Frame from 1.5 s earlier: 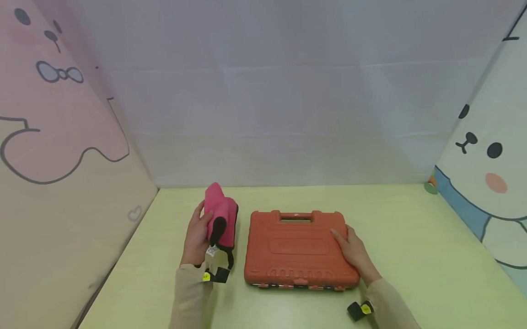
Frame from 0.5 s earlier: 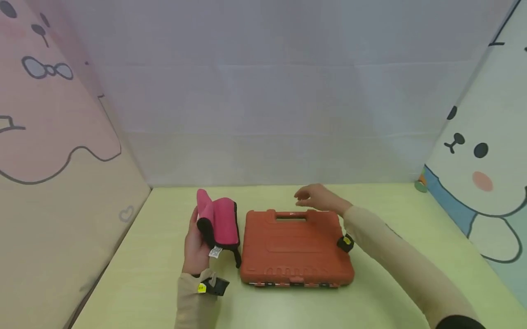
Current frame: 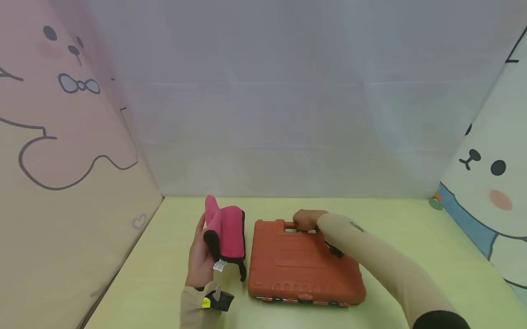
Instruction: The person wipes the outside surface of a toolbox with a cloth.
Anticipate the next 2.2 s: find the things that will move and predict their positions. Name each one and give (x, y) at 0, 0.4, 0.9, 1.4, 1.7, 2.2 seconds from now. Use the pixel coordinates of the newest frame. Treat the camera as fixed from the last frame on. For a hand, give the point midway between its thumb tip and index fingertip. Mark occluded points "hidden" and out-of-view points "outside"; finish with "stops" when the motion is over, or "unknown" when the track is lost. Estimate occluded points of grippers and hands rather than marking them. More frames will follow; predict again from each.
orange and black plastic toolbox: (305, 261) (301, 223) (306, 242) (308, 256) stops
pink cloth with black trim: (225, 232) (211, 233) (216, 232) (221, 232) (234, 233) hidden
left hand: (205, 217) (193, 217) unknown
right hand: (295, 230) (297, 202) (300, 266) (304, 292) (303, 293) unknown

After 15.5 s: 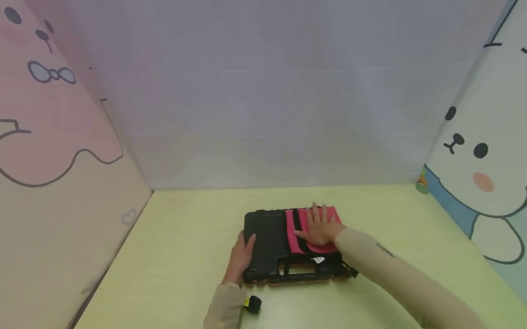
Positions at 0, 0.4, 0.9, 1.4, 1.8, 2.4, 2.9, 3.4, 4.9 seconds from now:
pink cloth with black trim: (315, 231) (275, 232) (316, 223) (304, 223) (279, 224) (318, 218) (270, 217) (298, 213) (318, 212)
right hand: (300, 220) (259, 220) (303, 209) (291, 211) (264, 212) (311, 208) (265, 211) (289, 206) (311, 205)

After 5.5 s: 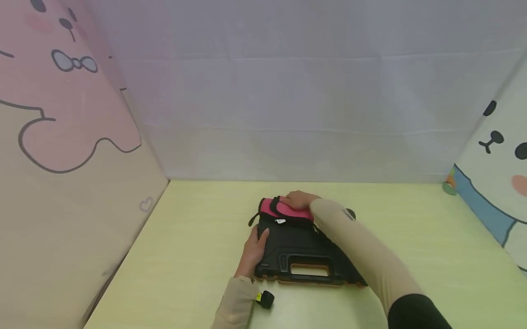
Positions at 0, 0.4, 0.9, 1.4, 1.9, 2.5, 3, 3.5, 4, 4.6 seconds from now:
pink cloth with black trim: (287, 211) (281, 210) (342, 214) (344, 221) (358, 256) (351, 223) (356, 248) (361, 249) (347, 220) (364, 258)
right hand: (281, 200) (275, 204) (336, 205) (350, 221) (362, 258) (358, 220) (359, 250) (367, 245) (350, 225) (368, 266)

